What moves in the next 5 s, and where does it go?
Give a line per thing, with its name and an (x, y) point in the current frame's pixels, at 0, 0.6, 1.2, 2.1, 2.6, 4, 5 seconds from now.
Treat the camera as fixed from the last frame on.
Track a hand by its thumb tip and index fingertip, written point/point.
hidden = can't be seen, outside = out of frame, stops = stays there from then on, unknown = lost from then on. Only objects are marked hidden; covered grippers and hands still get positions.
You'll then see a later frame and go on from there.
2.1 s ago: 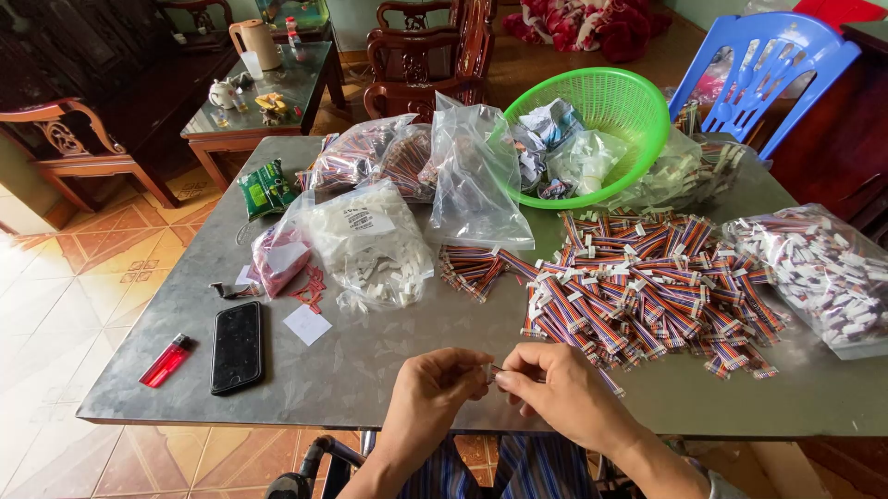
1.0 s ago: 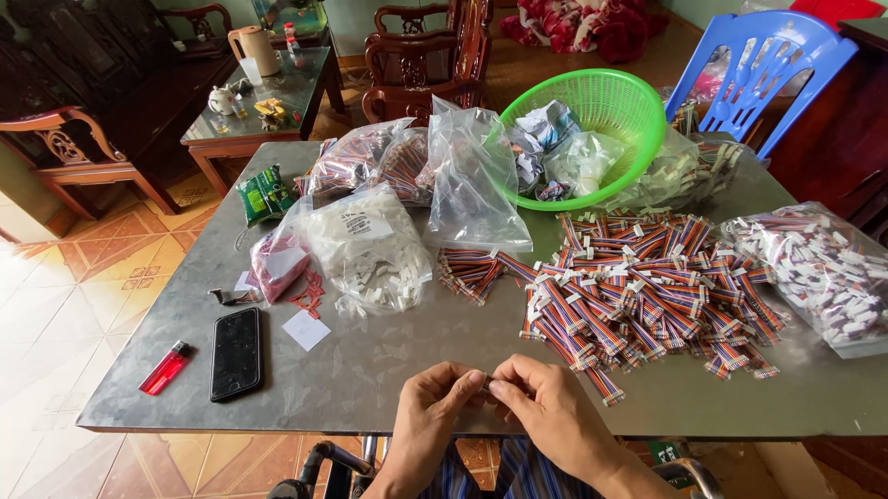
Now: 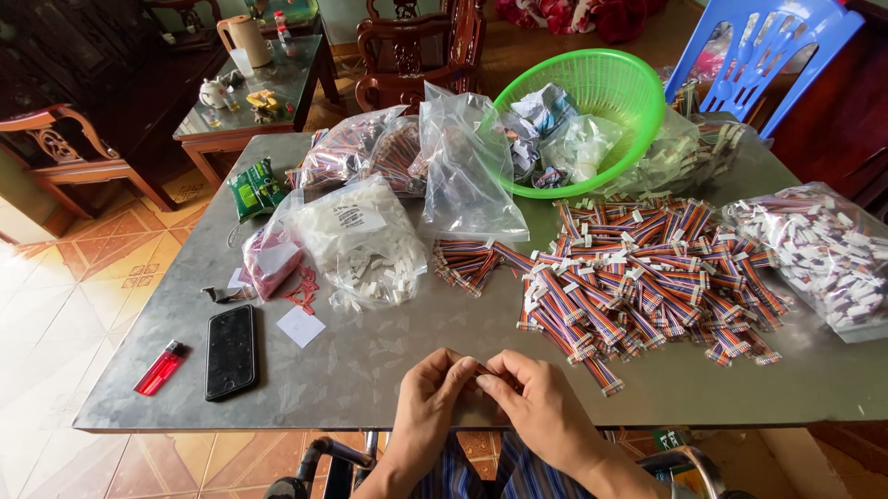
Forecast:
multicolored ribbon cable: (483, 371) (533, 318) hidden hidden hidden hidden hidden
multicolored ribbon cable: hidden (486, 269) (490, 317) (494, 358) (485, 390) (502, 415) (497, 359)
left hand: (471, 359)/(471, 383) (492, 296)/(471, 282) (480, 342)/(467, 338) (486, 385)/(486, 395) (488, 376)/(478, 377) (490, 370)/(480, 380) (391, 301)/(388, 304)
right hand: (479, 378)/(493, 398) (535, 328)/(542, 327) (494, 337)/(502, 338) (481, 370)/(482, 377) (473, 377)/(488, 391) (483, 391)/(510, 408) (495, 362)/(496, 377)

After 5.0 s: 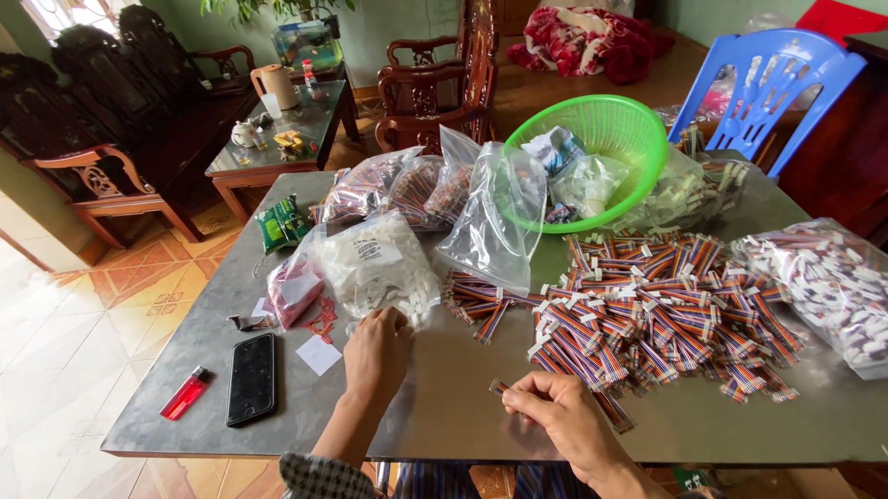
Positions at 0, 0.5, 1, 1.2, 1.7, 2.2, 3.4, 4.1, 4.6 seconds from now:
multicolored ribbon cable: (508, 392) (504, 391) (503, 396) (504, 394) (508, 404) (506, 406) (517, 405) (512, 409) (506, 411)
small white plastic connector: hidden (485, 385) (487, 389) (489, 390) (492, 398) (492, 402) (489, 398) (489, 404) (489, 408)
left hand: (405, 332)/(402, 335) (479, 380)/(485, 377) (481, 382)/(487, 382) (482, 383)/(489, 382) (486, 397)/(494, 393) (488, 405)/(494, 398) (486, 401)/(492, 392) (485, 406)/(490, 402) (486, 409)/(489, 403)
right hand: (505, 395)/(506, 410) (505, 397)/(500, 409) (504, 400)/(501, 411) (504, 398)/(506, 411) (506, 403)/(520, 429) (511, 407)/(529, 430) (500, 412)/(511, 425) stops

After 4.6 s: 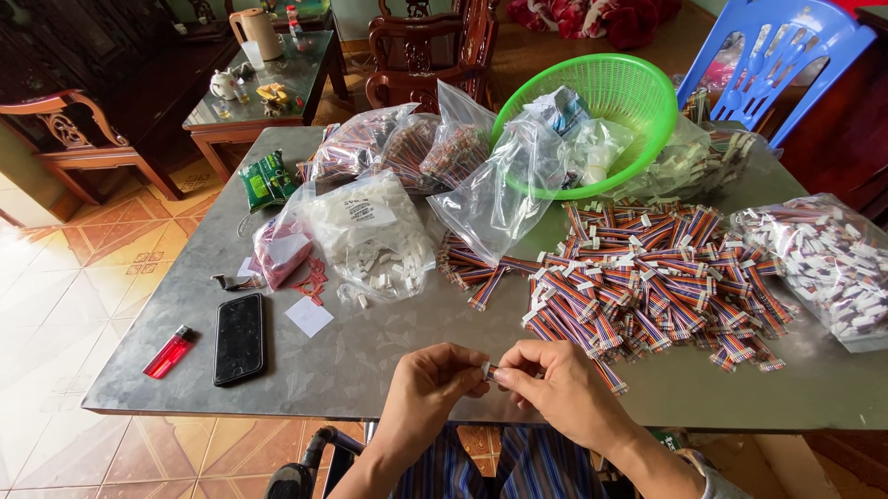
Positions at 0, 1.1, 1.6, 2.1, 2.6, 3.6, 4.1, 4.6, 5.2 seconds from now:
multicolored ribbon cable: (502, 373) (494, 368) (496, 368) (538, 331) (543, 329) hidden hidden hidden hidden
multicolored ribbon cable: hidden hidden hidden hidden (464, 287) (482, 343) (492, 371) (489, 402) (505, 410)
left hand: (483, 371)/(485, 366) (479, 357)/(480, 382) (481, 358)/(482, 380) (494, 307)/(478, 291) (442, 308)/(463, 302) (477, 369)/(460, 331) (486, 393)/(474, 340) (486, 371)/(481, 372) (490, 365)/(483, 376)
right hand: (496, 375)/(503, 388) (490, 374)/(496, 388) (487, 380)/(495, 395) (525, 340)/(530, 313) (531, 339)/(533, 316) (470, 371)/(469, 378) (483, 362)/(481, 367) (478, 380)/(482, 393) (488, 380)/(504, 401)

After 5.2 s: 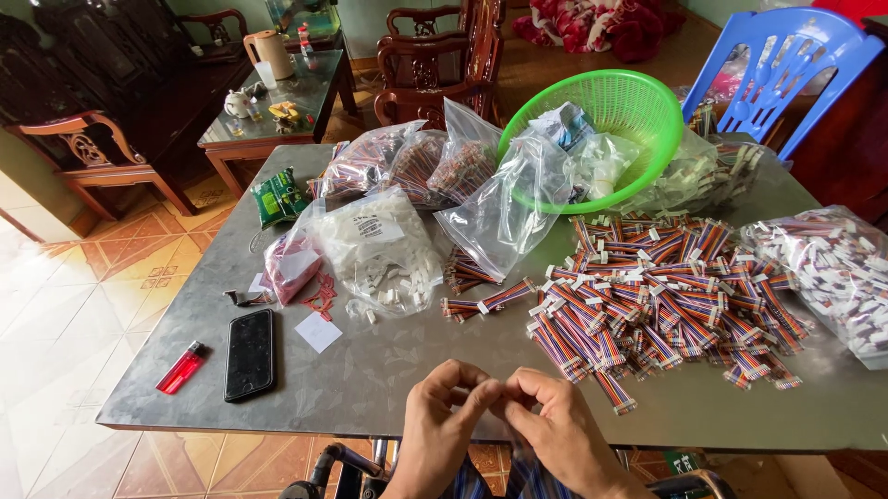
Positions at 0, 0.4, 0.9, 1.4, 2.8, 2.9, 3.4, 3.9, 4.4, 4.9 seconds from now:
multicolored ribbon cable: (513, 430) (492, 386) (504, 379) (513, 374) (506, 381) (507, 381) (510, 391) (510, 399) (513, 389) (509, 386)
small white plastic connector: hidden hidden hidden (466, 360) (490, 378) (490, 378) (494, 387) (496, 396) (496, 388) (497, 384)
left hand: (497, 385)/(490, 395) (487, 365)/(485, 383) (411, 297)/(410, 301) (469, 361)/(469, 356) (485, 370)/(497, 369) (485, 370)/(497, 370) (487, 388)/(496, 376) (489, 397)/(497, 386) (494, 389)/(498, 383) (492, 385)/(498, 379)
right hand: (495, 399)/(512, 421) (490, 380)/(486, 391) (500, 382)/(499, 398) (508, 376)/(516, 397) (502, 386)/(502, 401) (503, 386)/(508, 403) (508, 392)/(520, 419) (507, 400)/(515, 422) (509, 393)/(516, 407) (506, 388)/(522, 408)

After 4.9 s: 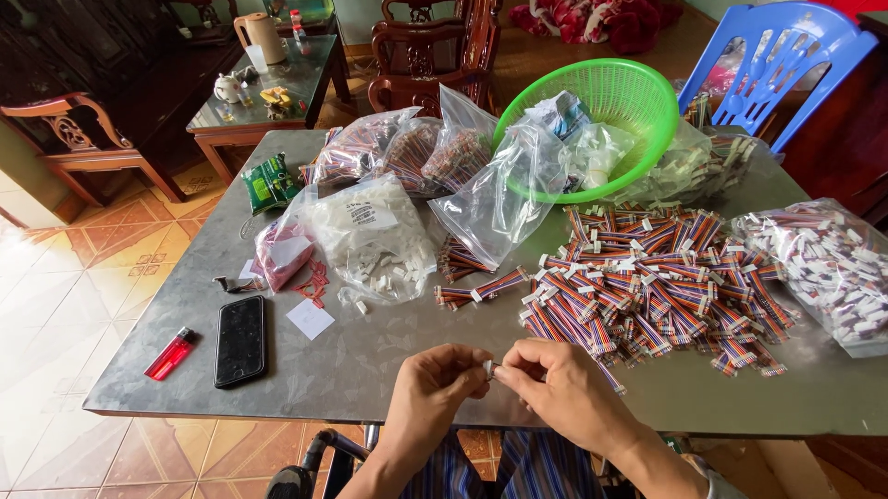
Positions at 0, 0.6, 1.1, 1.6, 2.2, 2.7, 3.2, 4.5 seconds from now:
multicolored ribbon cable: (501, 370) (507, 373) (504, 376) (504, 380) (495, 378) (498, 378) (496, 373) (547, 249)
small white plastic connector: (488, 369) (489, 371) (487, 373) (482, 376) hidden hidden hidden (532, 245)
left hand: (484, 370)/(490, 364) (486, 370)/(492, 367) (483, 376)/(491, 365) (474, 359)/(490, 372) (487, 373)/(491, 388) (485, 367)/(489, 386) (489, 367)/(485, 388) (440, 330)/(440, 309)
right hand: (498, 372)/(513, 391) (499, 381)/(512, 395) (497, 383)/(501, 394) (492, 389)/(499, 404) (493, 382)/(495, 396) (491, 386)/(491, 398) (493, 381)/(503, 399) (562, 250)/(549, 238)

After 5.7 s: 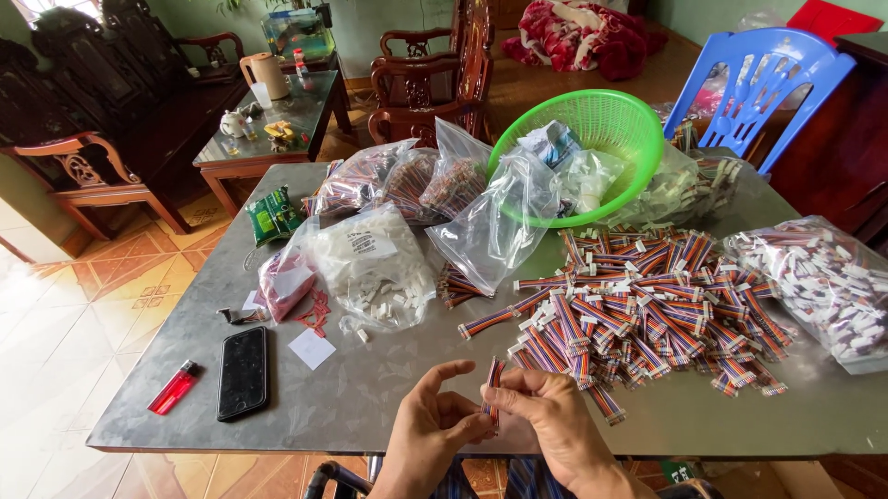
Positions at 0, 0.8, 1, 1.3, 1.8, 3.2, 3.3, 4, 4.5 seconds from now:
multicolored ribbon cable: (493, 395) (494, 427) (500, 433) (511, 442) (473, 402) (499, 395) stops
small white plastic connector: hidden hidden hidden hidden hidden hidden (452, 369) (481, 385) (486, 392)
left hand: (492, 416)/(476, 369) (495, 400)/(484, 404) (497, 401)/(490, 407) (498, 402)/(489, 411) (468, 385)/(467, 399) (418, 362)/(427, 362) (450, 371)/(456, 372) (478, 382)/(486, 376) (483, 388)/(491, 385)
right hand: (485, 395)/(486, 397) (488, 411)/(485, 425) (489, 412)/(487, 427) (488, 419)/(507, 438) (475, 398)/(474, 412) (500, 396)/(512, 417) (499, 394)/(505, 413) (498, 396)/(497, 411) (502, 397)/(513, 420)

